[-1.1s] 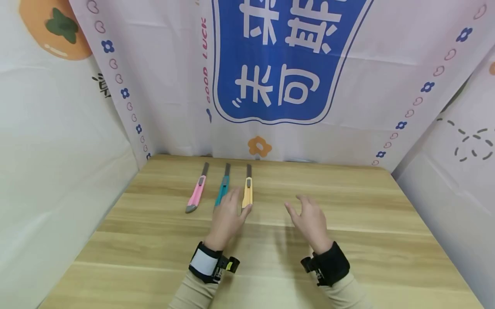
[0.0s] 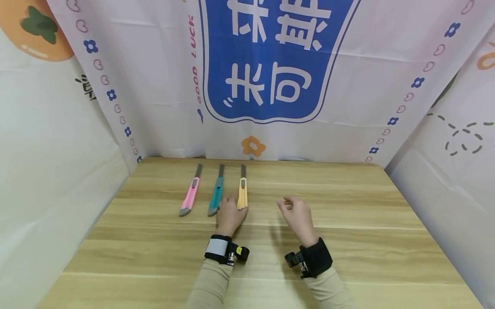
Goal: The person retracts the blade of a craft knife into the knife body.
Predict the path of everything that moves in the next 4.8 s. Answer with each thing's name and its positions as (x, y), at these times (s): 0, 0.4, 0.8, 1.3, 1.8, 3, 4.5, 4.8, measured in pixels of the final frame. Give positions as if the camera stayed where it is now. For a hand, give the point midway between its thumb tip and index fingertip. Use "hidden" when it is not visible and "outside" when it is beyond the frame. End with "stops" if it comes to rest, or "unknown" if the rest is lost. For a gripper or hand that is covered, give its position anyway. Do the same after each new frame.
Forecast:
yellow craft knife: (243, 191) (243, 191) (243, 191) (244, 190) (243, 190) (251, 178) (273, 188) (273, 187)
left hand: (235, 201) (235, 203) (237, 204) (239, 208) (239, 209) (245, 197) (267, 209) (265, 209)
right hand: (273, 199) (271, 198) (274, 197) (274, 197) (274, 199) (266, 194) (268, 189) (269, 189)

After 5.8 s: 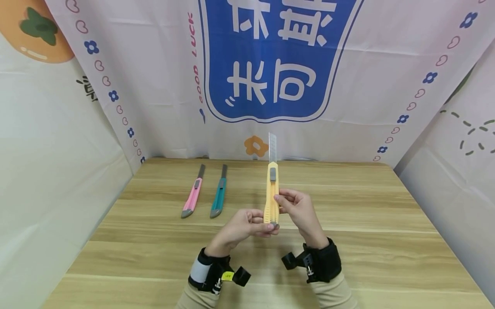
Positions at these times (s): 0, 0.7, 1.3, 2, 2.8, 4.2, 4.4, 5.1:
yellow craft knife: (272, 191) (279, 201) (284, 208) (282, 212) stops
left hand: (268, 224) (274, 235) (274, 242) stops

